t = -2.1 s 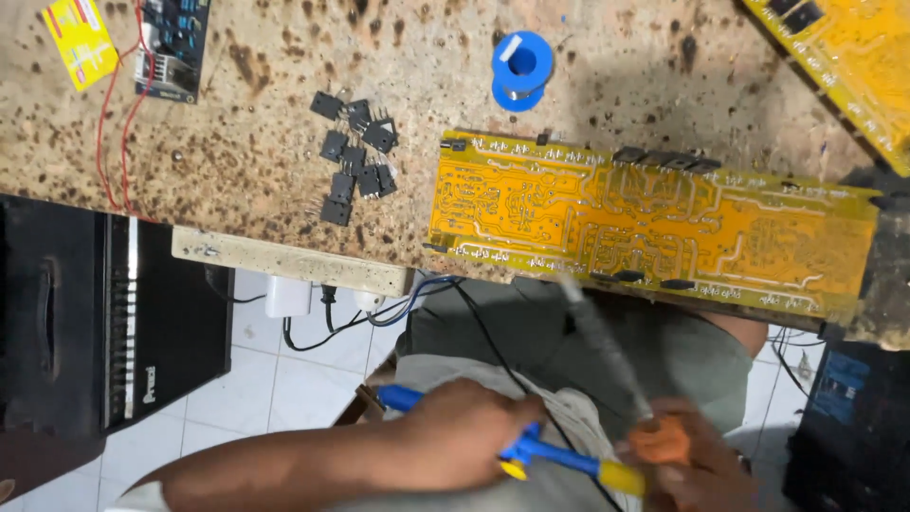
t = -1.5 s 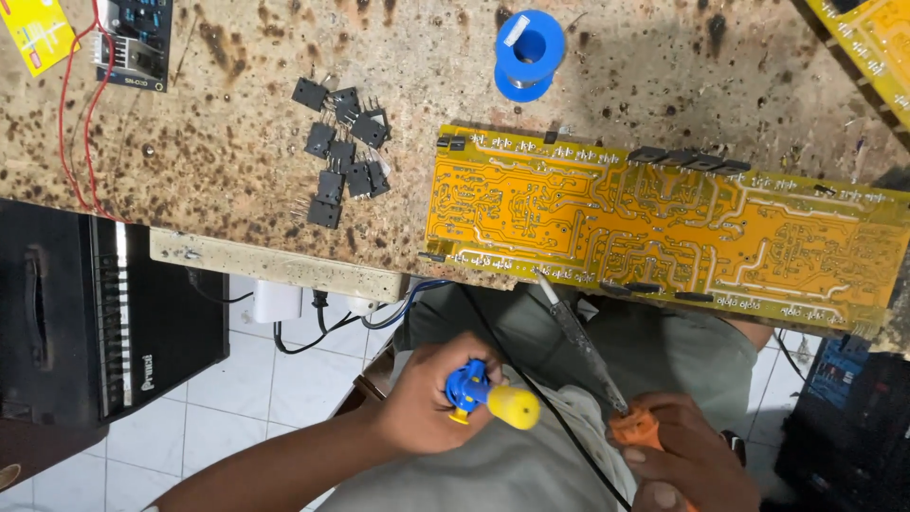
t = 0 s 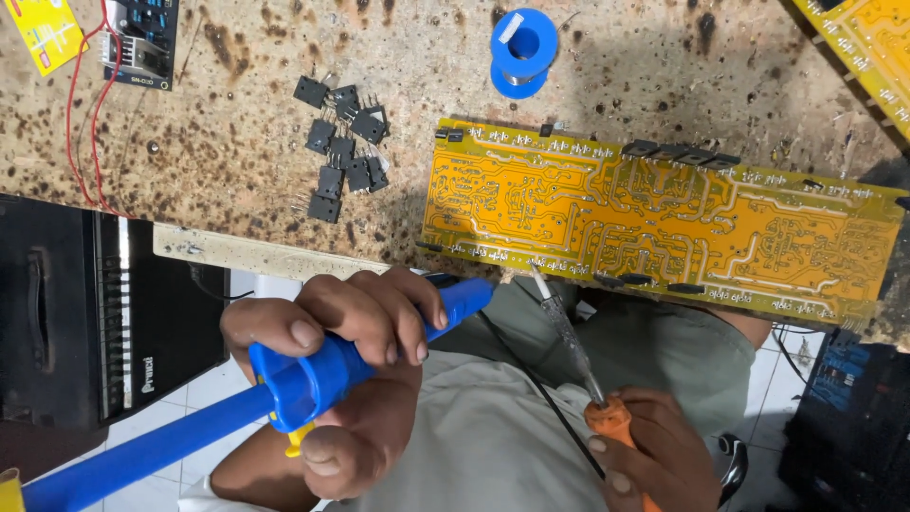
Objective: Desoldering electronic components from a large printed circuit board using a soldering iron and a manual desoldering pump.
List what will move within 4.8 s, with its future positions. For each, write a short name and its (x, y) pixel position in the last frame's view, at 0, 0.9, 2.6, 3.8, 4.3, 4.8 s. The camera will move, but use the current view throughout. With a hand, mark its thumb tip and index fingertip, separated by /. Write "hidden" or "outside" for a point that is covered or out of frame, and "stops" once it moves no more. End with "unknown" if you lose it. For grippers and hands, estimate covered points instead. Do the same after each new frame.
blue and yellow desoldering pump: (296, 384) (295, 376) (496, 475) (466, 410) (429, 326) (428, 312)
orange-handled soldering iron: (606, 412) (610, 413) (799, 431) (619, 408) (612, 403) (627, 401)
left hand: (311, 453)/(307, 355) (305, 448)/(305, 347) (496, 499)/(496, 454) (492, 416)/(483, 392) (462, 307)/(451, 290) (461, 294)/(448, 283)
right hand: (611, 461)/(594, 437) (631, 474)/(603, 442) (805, 462)/(767, 447) (660, 473)/(622, 437) (652, 464)/(612, 435) (678, 453)/(635, 440)

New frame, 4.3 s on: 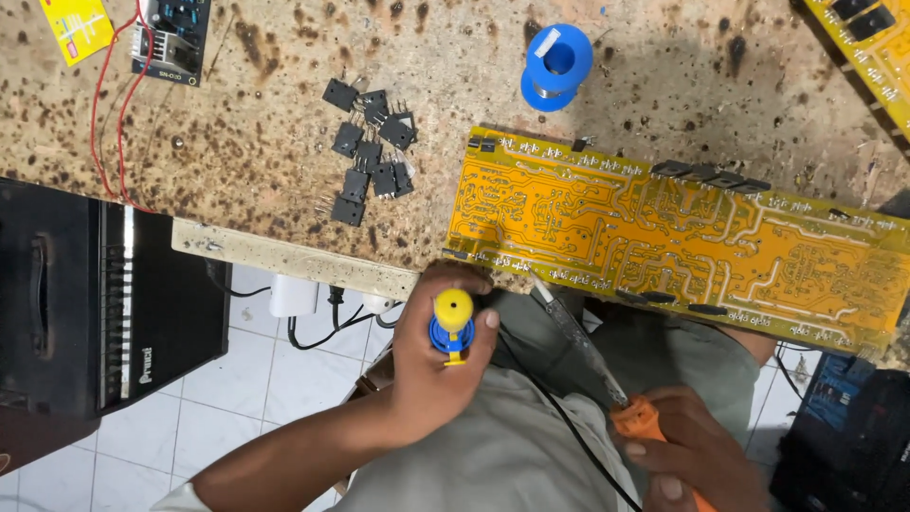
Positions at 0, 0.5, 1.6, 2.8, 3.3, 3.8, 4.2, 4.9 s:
blue and yellow desoldering pump: (452, 327) (451, 313) (329, 347) (407, 248) (422, 319) (515, 465) (531, 473) (552, 478)
orange-handled soldering iron: (631, 412) (646, 411) (664, 393) outside outside (740, 444) (738, 470) (833, 454)
left hand: (487, 309)/(476, 292) (485, 297)/(472, 285) (374, 426)/(314, 308) (457, 252)/(427, 217) (455, 334)/(432, 297) (491, 489)/(539, 410) (514, 455)/(516, 450) (534, 459)/(530, 456)
right hand: (673, 475)/(631, 445) (699, 465)/(653, 450) (720, 446)/(682, 434) (846, 412)/outside (867, 335)/outside outside/(672, 477) outside/(662, 496) outside/(727, 468)

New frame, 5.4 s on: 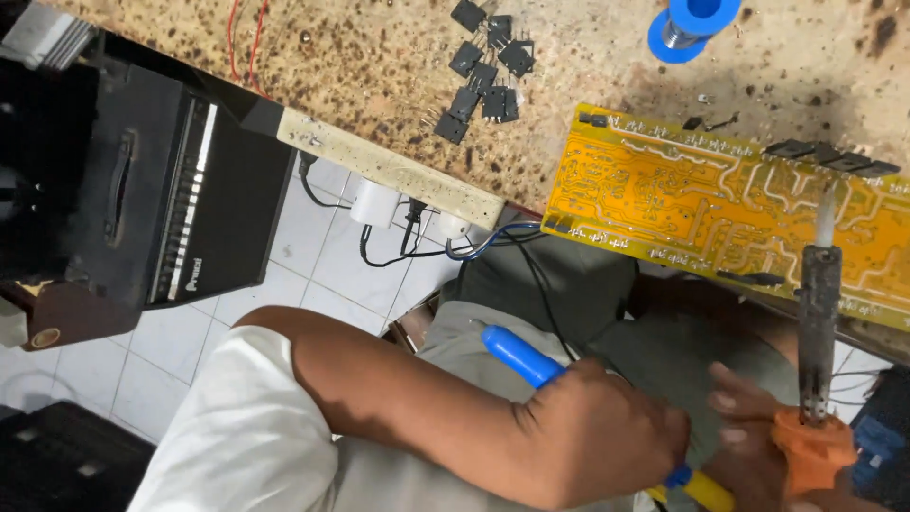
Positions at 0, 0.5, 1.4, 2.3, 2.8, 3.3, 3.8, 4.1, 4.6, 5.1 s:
blue and yellow desoldering pump: (611, 422) (561, 366) (556, 260) (529, 255) (490, 205) (482, 170) (504, 165) (526, 161) (506, 297) (570, 424)
orange-handled soldering iron: (813, 434) (729, 461) (751, 428) (811, 307) (801, 321) (802, 322) (804, 322) (814, 313) outside (744, 425)
left hand: (644, 419)/(635, 439) (577, 419)/(586, 334) (571, 279)/(573, 247) (538, 287)/(550, 242) (458, 290)/(488, 181) (423, 254)/(477, 133) (459, 238)/(497, 137) (509, 223)/(524, 146) (581, 355)/(546, 289) (555, 420)/(573, 404)
right hand: (726, 434)/(722, 392) (743, 490)/(721, 465) (741, 470)/(750, 480) (909, 332)/(833, 343) (892, 354)/(831, 349) (894, 360)/(833, 351) (898, 360)/(839, 354) (901, 359)/(849, 346) outside/(908, 434) (721, 492)/(694, 444)

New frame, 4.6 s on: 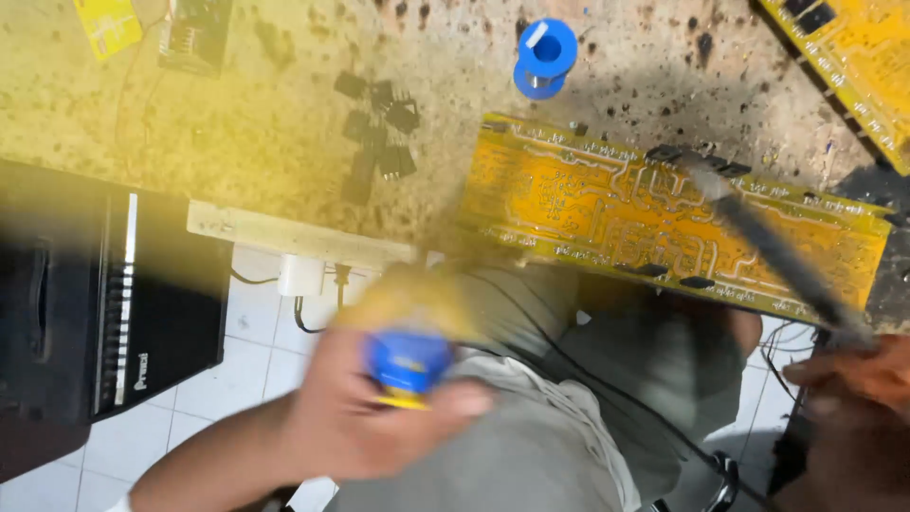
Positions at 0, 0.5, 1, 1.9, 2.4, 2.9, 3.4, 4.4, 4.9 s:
blue and yellow desoldering pump: (407, 356) (531, 443) (523, 432) (450, 328) (376, 312) (365, 292) (321, 289) (385, 253) (327, 298)
orange-handled soldering iron: (867, 358) (689, 406) (612, 400) (637, 388) (640, 384) (636, 378) (637, 376) (649, 368) (707, 399)
left hand: (486, 395)/(444, 338) (517, 443)/(531, 422) (531, 442)/(560, 400) (488, 362)/(473, 309) (381, 369)/(383, 295) (368, 337)/(369, 274) (317, 306)/(314, 270) (378, 342)/(382, 228) (341, 327)/(347, 256)
right hand: (872, 411)/(829, 379) (681, 476)/(650, 434) (606, 428)/(604, 414) (657, 434)/(650, 403) (673, 439)/(649, 408) (669, 432)/(644, 403) (675, 425)/(649, 403) (690, 410)/(664, 389) (766, 472)/(715, 409)

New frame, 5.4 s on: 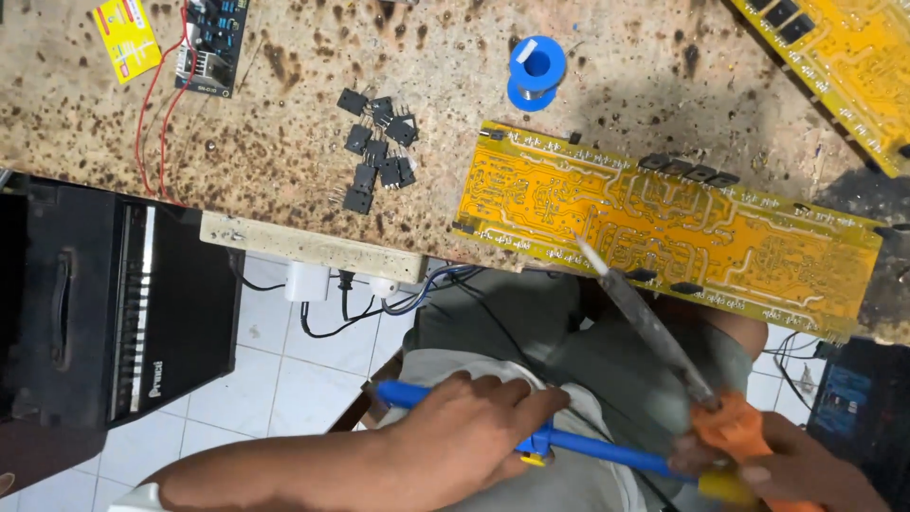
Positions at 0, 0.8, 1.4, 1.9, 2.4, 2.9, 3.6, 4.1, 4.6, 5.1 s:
blue and yellow desoldering pump: (535, 434) (523, 458) (496, 385) (442, 354) (362, 276) (399, 240) (302, 292) (340, 249) (376, 246) (468, 356)
orange-handled soldering iron: (721, 417) (573, 411) (648, 380) (641, 361) (650, 355) (656, 348) (649, 356) (646, 354) (640, 346) (857, 421)
left hand: (518, 459)/(553, 402) (556, 473)/(545, 473) (517, 402)/(510, 370) (457, 405)/(471, 329) (332, 322)/(373, 259) (396, 259)/(425, 231) (295, 338)/(303, 262) (298, 334)/(337, 222) (362, 289)/(388, 228) (496, 400)/(480, 353)
right hand: (749, 461)/(698, 428) (617, 494)/(588, 459) (686, 430)/(671, 388) (679, 405)/(657, 384) (693, 394)/(672, 363) (703, 379)/(683, 363) (690, 396)/(668, 368) (686, 389)/(663, 371) (682, 379)/(666, 370) (798, 440)/(761, 418)

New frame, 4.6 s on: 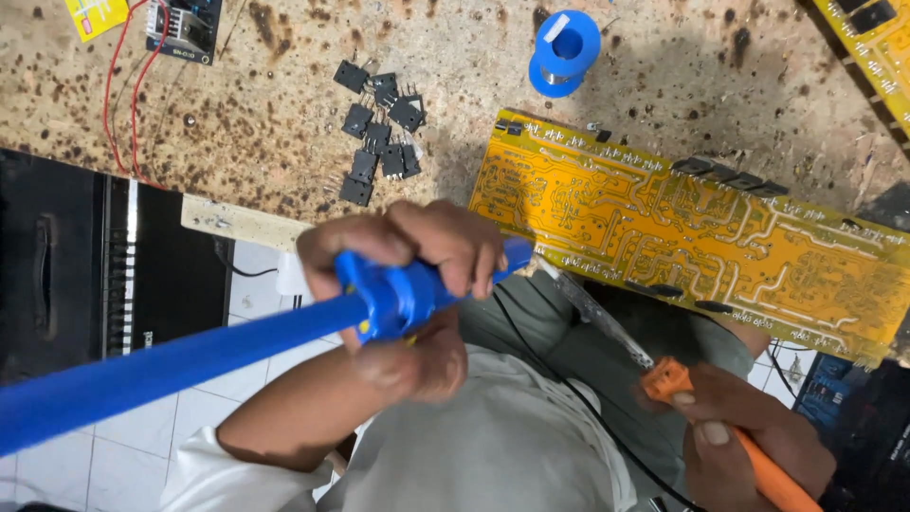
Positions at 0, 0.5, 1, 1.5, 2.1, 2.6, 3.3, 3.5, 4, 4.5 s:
blue and yellow desoldering pump: (384, 299) (478, 389) (534, 471) (519, 448) (482, 401) (434, 363) (383, 327) (370, 327) (292, 337) (281, 329)
orange-handled soldering iron: (660, 375) (860, 440) (701, 455) (607, 403) (639, 388) (644, 395) (634, 378) stops
left hand: (367, 363)/(398, 269) (507, 439)/(491, 386) (512, 468)/(536, 442) (560, 467)/(559, 462) (515, 431)/(500, 377) (471, 405)/(459, 335) (403, 366)/(394, 300) (387, 377)/(374, 302) (271, 424)/(292, 312) (229, 435)/(266, 293)
right hand: (705, 418)/(686, 404) (799, 455)/(762, 428) outside/(670, 468) (626, 457)/(604, 419) (680, 422)/(647, 385) (657, 410)/(631, 406) (668, 415)/(634, 395) (665, 415)/(634, 394) (667, 422)/(640, 388) (670, 420)/(645, 384)

